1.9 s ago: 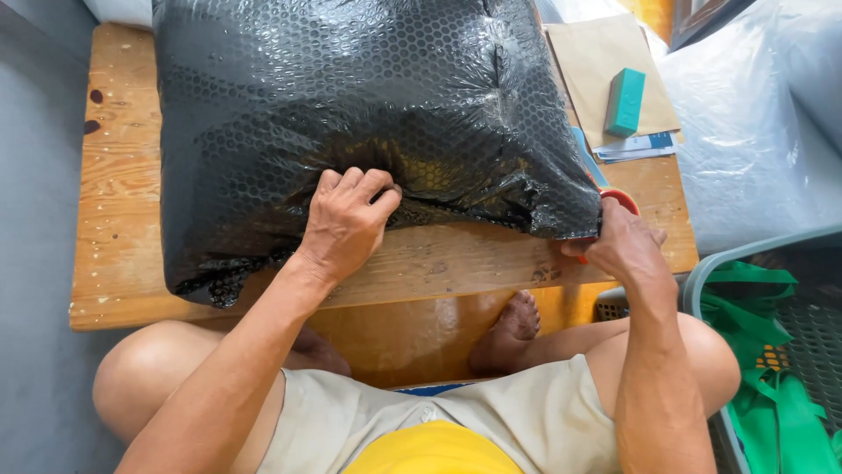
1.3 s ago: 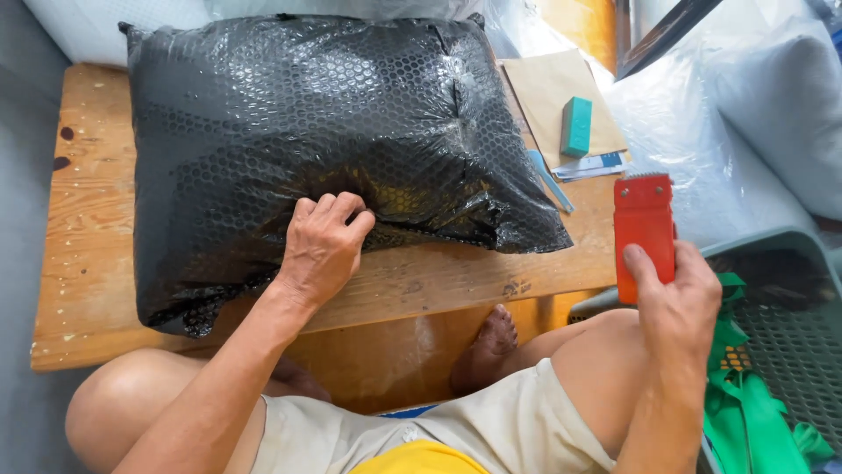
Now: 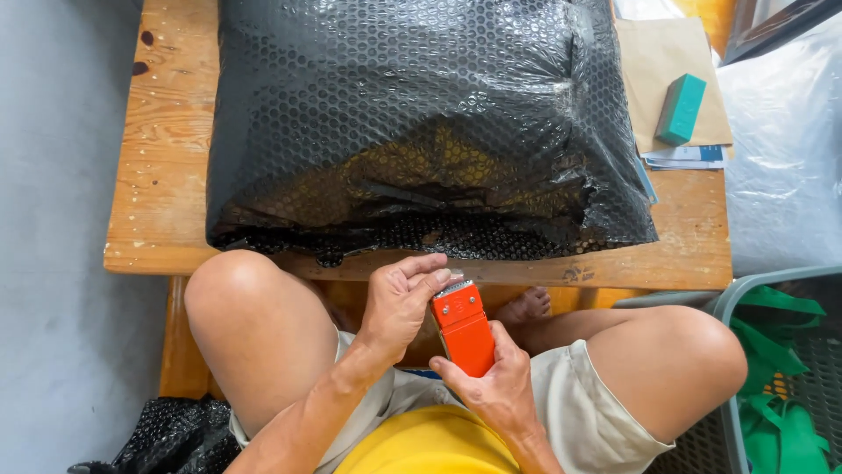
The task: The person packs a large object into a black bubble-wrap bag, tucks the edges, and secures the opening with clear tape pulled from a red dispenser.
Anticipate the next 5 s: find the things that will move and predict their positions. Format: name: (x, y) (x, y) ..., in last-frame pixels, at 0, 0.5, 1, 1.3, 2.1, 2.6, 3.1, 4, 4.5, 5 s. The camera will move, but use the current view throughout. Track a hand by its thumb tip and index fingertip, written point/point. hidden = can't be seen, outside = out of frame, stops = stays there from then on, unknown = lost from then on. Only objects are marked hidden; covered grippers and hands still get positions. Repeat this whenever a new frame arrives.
red tape dispenser: (463, 328) (471, 347) (468, 353) (474, 348) (706, 280) (701, 247) stops
piece of clear tape: hidden (459, 289) (457, 296) (485, 301) (591, 321) (543, 298) (553, 280) (569, 252) (477, 203) (483, 172)
left hand: (447, 271)/(449, 258) (453, 281)/(450, 267) (453, 277)/(446, 248) (474, 307)/(468, 275) (551, 341)/(552, 269) (452, 295)/(495, 247) (442, 338)/(469, 267) (453, 274)/(453, 240) (435, 237)/(431, 237) (430, 198)/(427, 203)
right hand: (433, 361)/(469, 350) (449, 387)/(477, 364) (456, 387)/(485, 376) (458, 379)/(484, 372) (663, 288)/(708, 302) (657, 257)/(679, 253) (505, 310)/(490, 309) (504, 298)/(570, 273) (483, 231)/(476, 214) (485, 203)/(488, 178)

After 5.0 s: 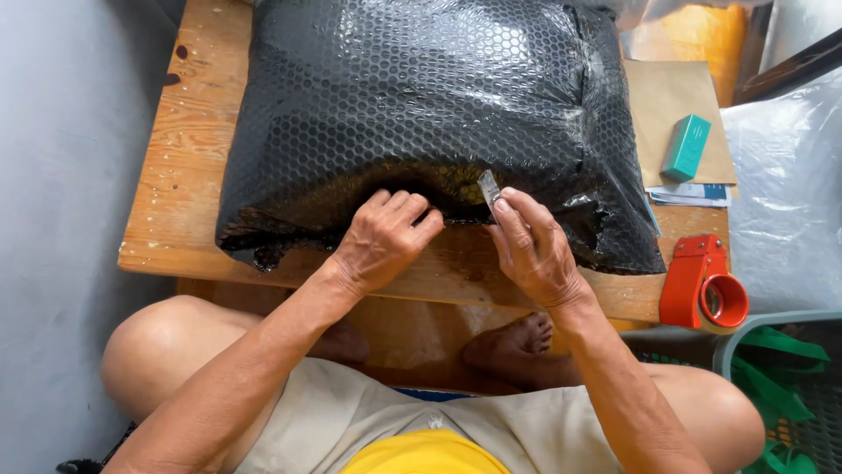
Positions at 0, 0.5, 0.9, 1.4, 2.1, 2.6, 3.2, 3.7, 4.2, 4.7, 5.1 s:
black bubble-wrap bag: (434, 112) (436, 110) (434, 108) (435, 101) (438, 100) (441, 98) (449, 93) (450, 89) (448, 96) (452, 102) (445, 106)
piece of clear tape: (489, 190) (485, 204) (484, 223) (482, 225) (500, 231) (494, 235) (493, 243) (486, 235) (496, 234) (497, 234) (502, 218)
left hand: (436, 213)/(433, 217) (470, 227)/(453, 209) (474, 221)/(473, 196) (482, 201)/(479, 189) (495, 229)/(493, 223) (511, 233)/(499, 232) (529, 243)/(522, 237) (536, 235)/(531, 235) (536, 213)/(528, 219) (515, 221)/(512, 221) (500, 207)/(486, 216)
right hand: (489, 220)/(494, 196) (486, 237)/(493, 211) (486, 252)/(492, 230) (480, 250)/(491, 230) (482, 253)/(505, 236) (481, 256)/(501, 239) (480, 262)/(500, 246) (480, 258)/(498, 243) (482, 255)/(503, 238) (482, 255)/(505, 237) (483, 245)/(509, 230)

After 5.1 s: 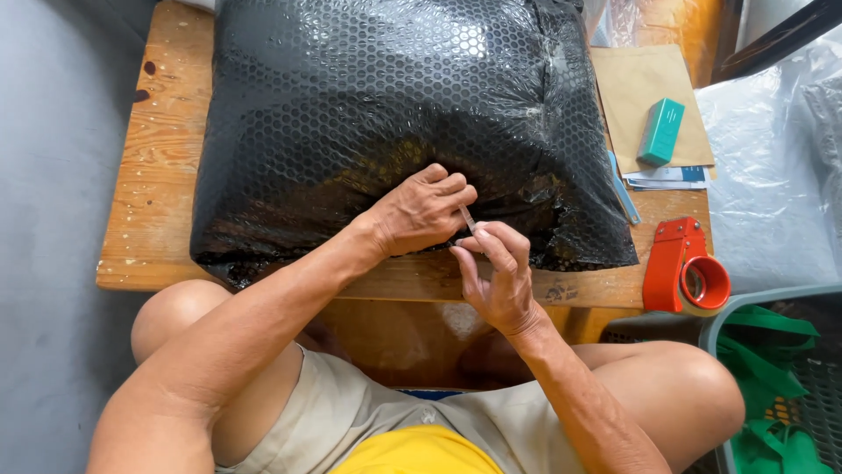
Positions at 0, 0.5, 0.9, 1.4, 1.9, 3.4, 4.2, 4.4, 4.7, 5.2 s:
black bubble-wrap bag: (405, 112) (399, 115) (397, 116) (396, 114) (389, 115) (379, 113) (389, 113) stops
piece of clear tape: (468, 220) (476, 172) (478, 158) (474, 153) (462, 157) (427, 204) (434, 203) (437, 204) (432, 207) (436, 191)
left hand: (471, 209)/(458, 218) (461, 239)/(450, 195) (414, 218)/(405, 212) (421, 215)/(417, 214) (422, 197)/(418, 210) (420, 208)/(414, 210) (418, 202)/(407, 213) (422, 195)/(408, 210) (423, 199)/(407, 212) (422, 193)/(411, 197)
right hand: (453, 248)/(474, 233) (459, 213)/(484, 190) (457, 200)/(487, 169) (456, 199)/(484, 164) (447, 208)/(476, 171) (428, 207)/(432, 194) (441, 199)/(452, 205) (446, 191)/(460, 198) (443, 203)/(451, 212) (442, 190)/(457, 199)

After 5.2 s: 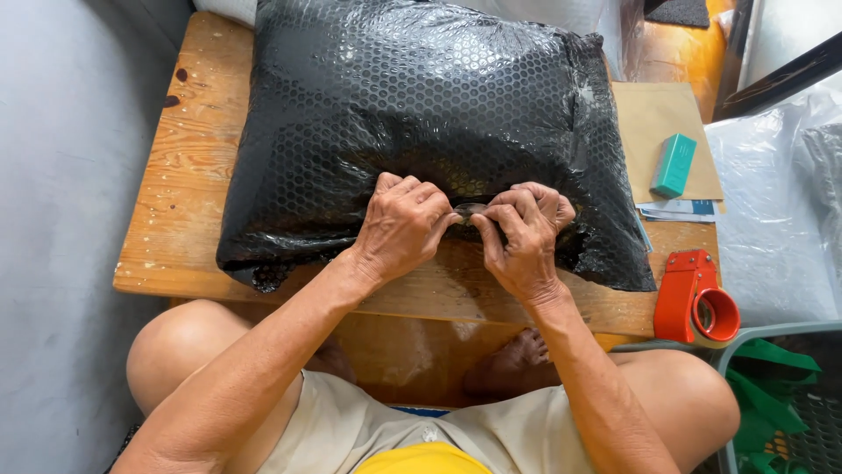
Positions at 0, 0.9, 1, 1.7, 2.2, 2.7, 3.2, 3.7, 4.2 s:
piece of clear tape: (466, 212) (462, 198) (460, 195) (462, 204) (452, 192) (458, 200) (463, 195) (463, 202) (468, 204)
left hand: (452, 213)/(441, 216) (449, 203)/(428, 178) (445, 196)/(424, 180) (459, 187)/(419, 182) (443, 191)/(420, 177) (440, 214)/(422, 180) (436, 208)/(423, 178) (443, 203)/(421, 182) (425, 181)/(407, 178)
right hand: (473, 211)/(486, 220) (466, 191)/(521, 179) (465, 186)/(522, 172) (470, 181)/(514, 174) (458, 199)/(511, 172) (476, 204)/(513, 171) (462, 213)/(510, 172) (479, 197)/(510, 175) (499, 186)/(507, 179)

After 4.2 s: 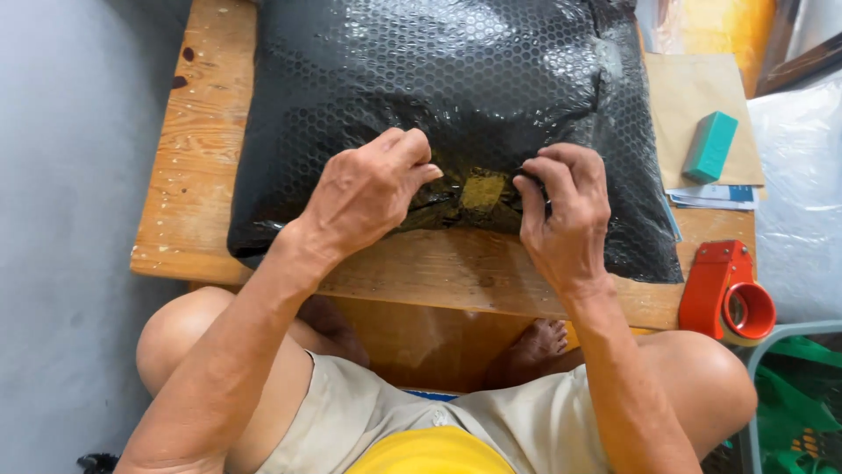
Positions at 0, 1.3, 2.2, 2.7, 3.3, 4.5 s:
black bubble-wrap bag: (447, 105) (437, 119) (441, 119) (444, 118) (436, 118) (427, 113)
left hand: (435, 171)/(415, 168) (321, 221)/(306, 179) (329, 218)/(314, 182) (332, 225)/(317, 182) (279, 249)/(256, 236) (248, 264)/(258, 261)
right hand: (515, 176)/(523, 169) (316, 244)/(314, 264) (358, 240)/(345, 229) (353, 241)/(344, 245) (338, 227)/(346, 227) (297, 258)/(277, 233)

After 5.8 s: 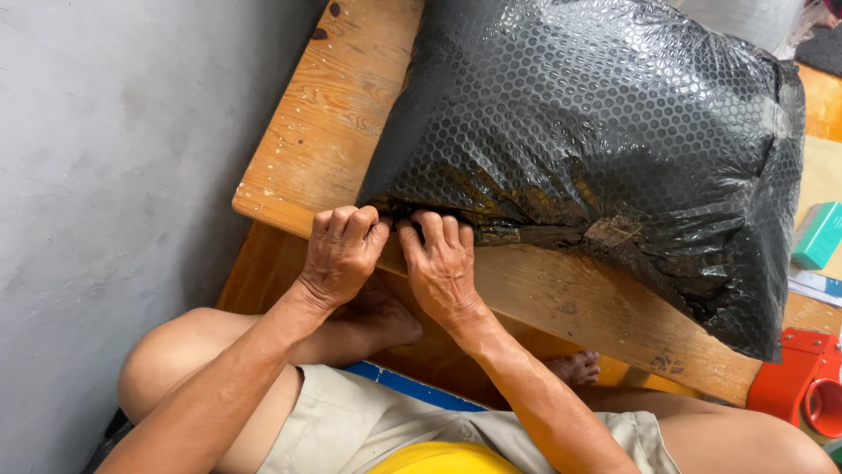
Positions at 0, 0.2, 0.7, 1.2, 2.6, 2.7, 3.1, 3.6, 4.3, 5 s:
black bubble-wrap bag: (599, 142) (601, 138) (599, 138) (600, 137) (602, 129) (608, 125) (609, 130) (622, 135) (621, 132) (612, 128)
left hand: (376, 221)/(379, 228) (376, 217)/(374, 230) (373, 217)/(383, 223) (371, 217)/(377, 226) (373, 209)/(375, 215) (366, 204)/(368, 206) (376, 214)/(376, 206) (428, 252)/(411, 227) (452, 212)/(453, 215) (442, 214)/(447, 221)
right hand: (406, 230)/(403, 225) (415, 229)/(408, 224) (433, 231)/(426, 231) (485, 238)/(469, 236) (483, 211)/(486, 223) (489, 211)/(493, 223) (514, 214)/(495, 218) (493, 215)/(487, 219) (526, 250)/(541, 238) (767, 375)/(788, 402)

